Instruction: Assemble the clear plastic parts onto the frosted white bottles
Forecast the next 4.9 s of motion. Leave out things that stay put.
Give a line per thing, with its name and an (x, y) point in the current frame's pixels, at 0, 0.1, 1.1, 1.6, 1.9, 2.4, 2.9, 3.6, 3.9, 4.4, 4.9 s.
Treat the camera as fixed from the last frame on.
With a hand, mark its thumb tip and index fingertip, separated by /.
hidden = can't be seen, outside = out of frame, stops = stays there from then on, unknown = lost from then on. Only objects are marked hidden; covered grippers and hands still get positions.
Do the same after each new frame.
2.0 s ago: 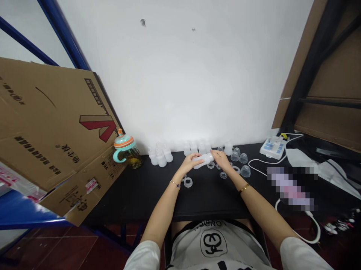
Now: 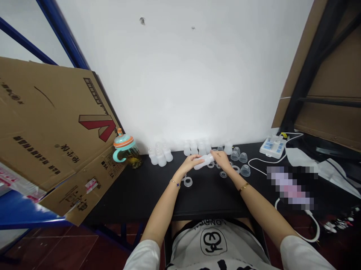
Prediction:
left hand: (205, 160)/(203, 158) (205, 160)/(203, 158) (206, 165)/(204, 158) (201, 158)/(198, 153) stops
right hand: (211, 151)/(217, 158) (211, 150)/(216, 158) (209, 149)/(214, 158) (218, 147)/(219, 145) (208, 166)/(209, 160) (208, 164)/(209, 160) (213, 156)/(211, 155) (212, 156)/(212, 149) (213, 154)/(215, 150) (214, 158)/(214, 150) (212, 156)/(211, 148)

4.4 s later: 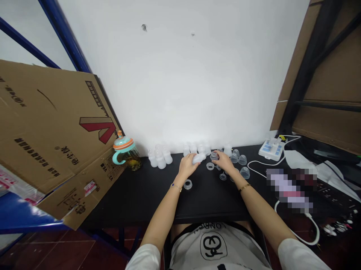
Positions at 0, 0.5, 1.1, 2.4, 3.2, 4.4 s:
right hand: (213, 160)/(213, 152) (211, 159)/(210, 150) (209, 154)/(207, 153) (208, 155)/(208, 154) (208, 154)/(207, 153) (212, 163)/(213, 155)

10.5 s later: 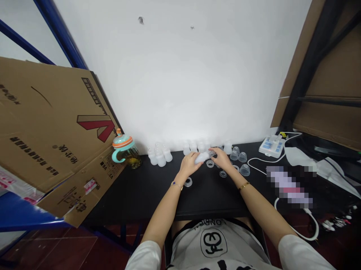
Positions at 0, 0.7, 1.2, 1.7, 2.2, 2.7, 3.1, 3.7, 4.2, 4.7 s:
left hand: (202, 162)/(200, 154) (203, 161)/(201, 153) (204, 160)/(201, 154) (201, 157)/(200, 155) (199, 155)/(200, 159) (200, 155)/(200, 159) (202, 158)/(199, 156) (203, 159)/(200, 154) (200, 155)/(197, 152) (201, 155)/(198, 156)

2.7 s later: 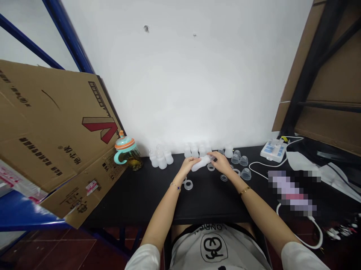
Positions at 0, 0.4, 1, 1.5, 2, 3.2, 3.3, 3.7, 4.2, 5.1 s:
left hand: (201, 158)/(201, 162) (203, 161)/(200, 159) (204, 162)/(201, 157) (201, 158)/(198, 155) (202, 158)/(198, 159) (199, 155)/(199, 164) (199, 155)/(199, 165) (198, 155)/(199, 166) (199, 156)/(199, 165) (202, 160)/(199, 160)

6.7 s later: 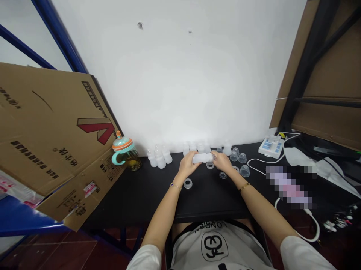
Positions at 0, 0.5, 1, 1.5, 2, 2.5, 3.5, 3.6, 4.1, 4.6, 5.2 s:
clear plastic dome cap: (213, 157) (211, 158) (211, 159) (212, 159) (211, 159) (208, 149) (202, 155) stops
left hand: (200, 163)/(199, 155) (203, 167)/(200, 160) (201, 165)/(200, 158) (200, 165)/(200, 158) (197, 163)/(200, 156) (202, 159)/(197, 156) (202, 163)/(201, 147) stops
right hand: (214, 159)/(211, 157) (215, 158)/(211, 157) (214, 159)/(211, 158) (215, 159)/(211, 159) (214, 160)/(211, 160) (206, 155)/(210, 141) (201, 162)/(201, 153) (201, 162)/(201, 149) stops

